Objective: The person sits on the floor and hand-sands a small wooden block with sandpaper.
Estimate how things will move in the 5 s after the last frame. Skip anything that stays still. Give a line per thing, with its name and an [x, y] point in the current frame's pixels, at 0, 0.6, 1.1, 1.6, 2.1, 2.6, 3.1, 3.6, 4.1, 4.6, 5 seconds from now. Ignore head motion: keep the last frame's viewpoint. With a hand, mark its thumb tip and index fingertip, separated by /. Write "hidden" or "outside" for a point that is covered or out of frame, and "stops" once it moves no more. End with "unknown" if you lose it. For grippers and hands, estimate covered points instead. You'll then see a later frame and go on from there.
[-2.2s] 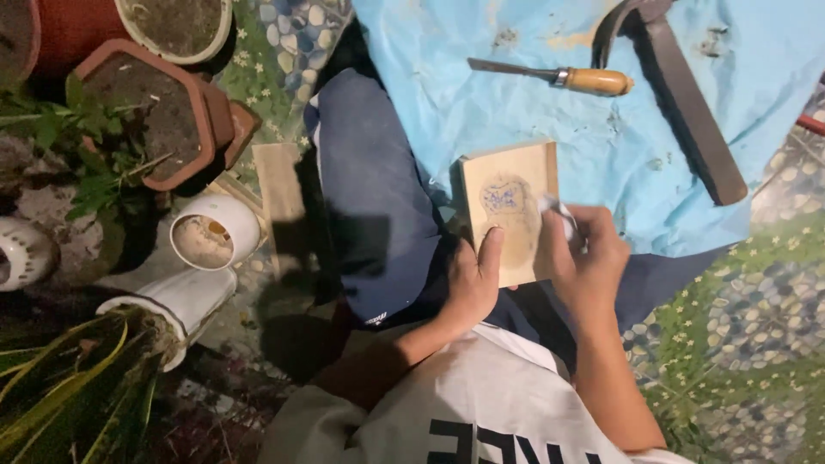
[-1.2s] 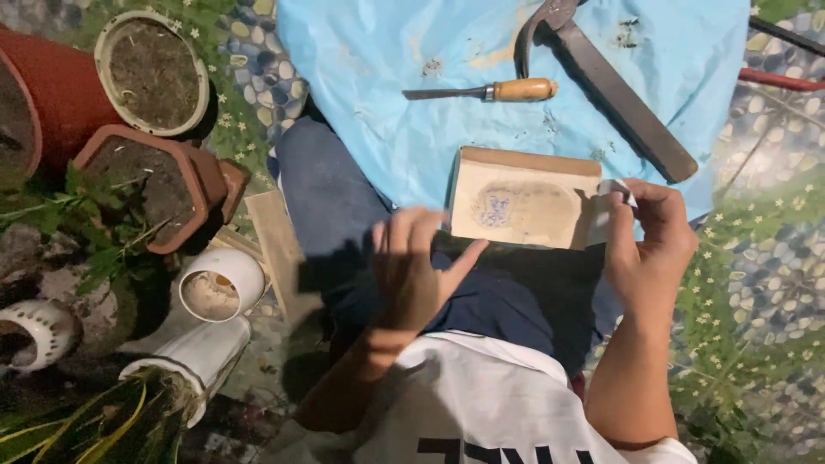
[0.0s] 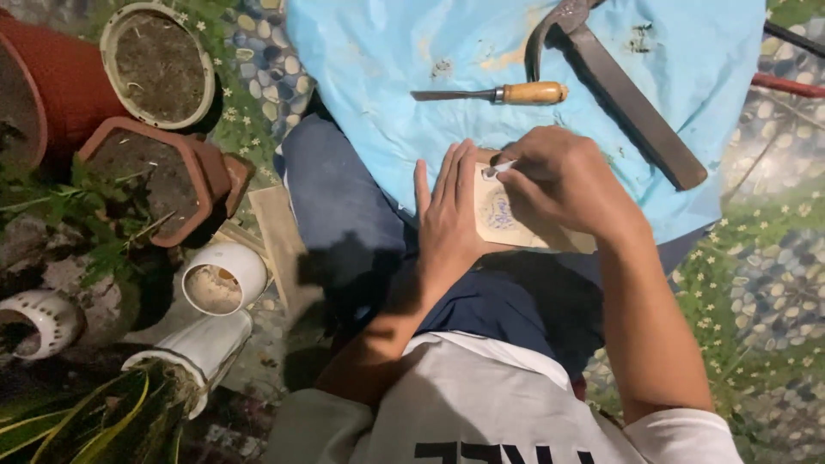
small wooden block with blue markings: [518, 209] [525, 202] [514, 206] [525, 194] [531, 196] stops
folded piece of sandpaper: [500, 168] [528, 166] [503, 164] [547, 159] [625, 171] [616, 224] [605, 231] [607, 224] [603, 239] [601, 214] [599, 203]
left hand: [518, 240]/[478, 150] [516, 236]/[476, 152] [524, 233]/[472, 151] stops
right hand: [507, 179]/[508, 161] [536, 174]/[537, 158] [512, 171]/[511, 157] [553, 168]/[556, 151] [621, 182]/[631, 167] [607, 227]/[625, 210] [594, 227]/[611, 227] [595, 216]/[609, 218] [592, 231]/[604, 233] [603, 215]/[601, 209] [600, 203]/[599, 204]

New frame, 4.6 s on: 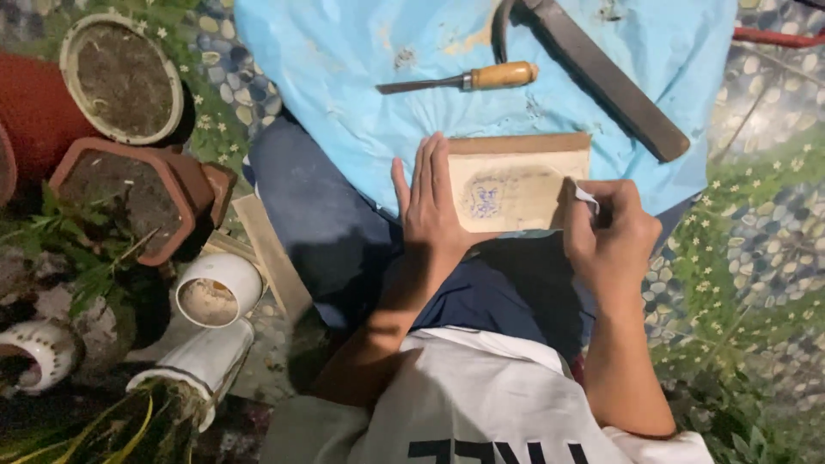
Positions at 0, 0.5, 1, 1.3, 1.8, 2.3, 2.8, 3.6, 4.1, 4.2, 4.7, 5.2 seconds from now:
folded piece of sandpaper: [584, 197] [581, 187] [586, 208] [583, 191] [586, 214] [588, 209] [564, 169] [523, 166] [513, 161] [518, 159] [517, 160] [531, 156]
right hand: [587, 198]/[584, 192] [582, 187]/[581, 188] [580, 204]/[583, 207] [577, 185]/[578, 195] [576, 206]/[580, 216] [584, 209]/[583, 206] [566, 176]/[566, 161] [533, 174]/[521, 155] [525, 167]/[514, 150] [539, 164]/[519, 148] [525, 170]/[519, 149] [538, 170]/[532, 145]

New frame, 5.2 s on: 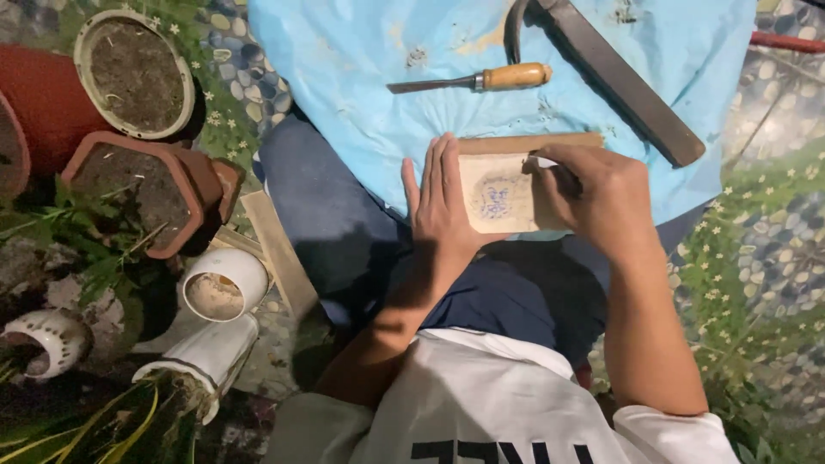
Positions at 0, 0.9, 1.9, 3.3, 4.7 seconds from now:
folded piece of sandpaper: [545, 162] [597, 198] [597, 207] [610, 177] [690, 328]
right hand: [551, 177]/[547, 152] [593, 196]/[598, 193] [590, 203]/[596, 207] [609, 183]/[609, 171] [660, 350]/[667, 330]

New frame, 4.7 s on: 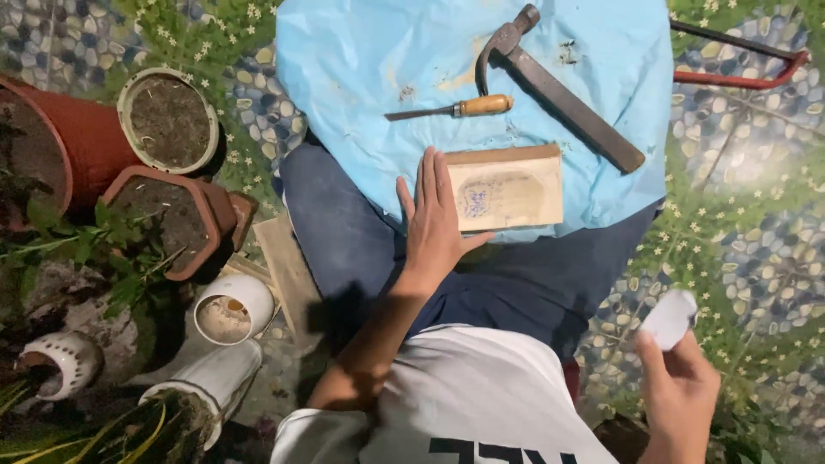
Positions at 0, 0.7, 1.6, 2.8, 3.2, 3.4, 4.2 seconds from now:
folded piece of sandpaper: [669, 318] [593, 229] [577, 199] [562, 204] [557, 205] [554, 193] [547, 200]
left hand: [495, 232]/[440, 157] [490, 232]/[476, 155] [493, 226]/[478, 153] [493, 225]/[479, 149] [491, 225]/[477, 149] [490, 222]/[475, 149] [488, 221]/[471, 145]
right hand: [644, 342]/[649, 324] [585, 218]/[586, 214] [567, 192]/[575, 181] [563, 203]/[567, 199] [559, 202]/[563, 199] [555, 190]/[560, 187] [549, 200]/[553, 198]

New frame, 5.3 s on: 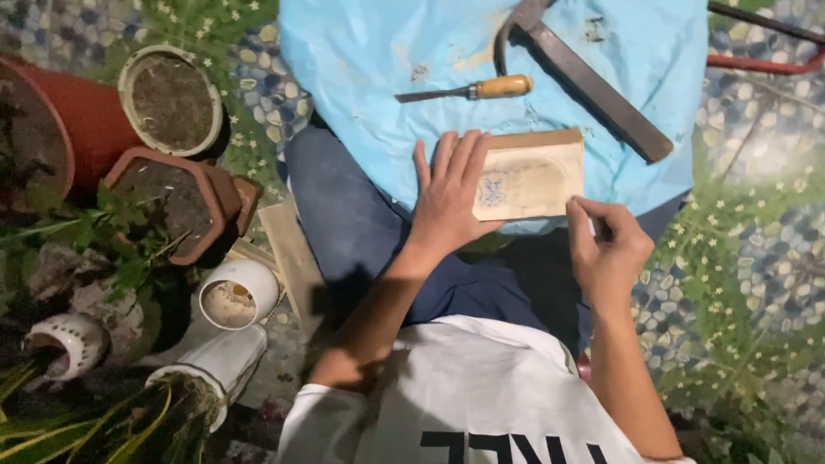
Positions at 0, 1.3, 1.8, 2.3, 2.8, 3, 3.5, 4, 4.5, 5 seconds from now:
folded piece of sandpaper: [589, 223] [588, 197] [605, 233] [561, 232] [549, 236] [577, 237] [585, 224] [582, 223] [584, 224] [590, 212]
right hand: [576, 204]/[580, 201] [587, 198]/[593, 200] [586, 217]/[592, 216] [546, 222]/[557, 215] [541, 218]/[549, 216] [572, 214]/[582, 217] [576, 200]/[586, 202] [571, 198]/[579, 200] stops

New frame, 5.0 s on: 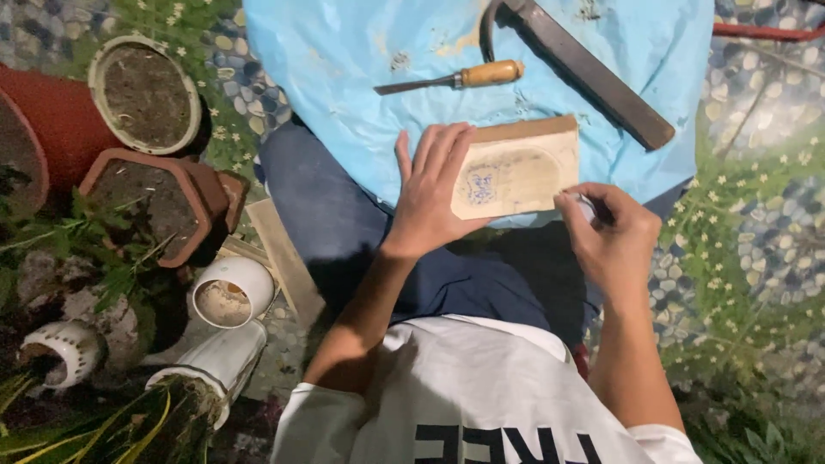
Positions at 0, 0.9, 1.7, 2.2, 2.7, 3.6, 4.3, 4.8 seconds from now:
folded piece of sandpaper: [584, 206] [576, 201] [587, 197] [584, 197] [583, 199] [581, 193] [576, 193] [583, 189]
right hand: [564, 198]/[575, 195] [556, 201]/[568, 195] [567, 200]/[575, 190] [563, 193]/[582, 193] [565, 197]/[581, 192] [575, 196]/[593, 176] [559, 194]/[574, 188] [566, 185]/[577, 183]

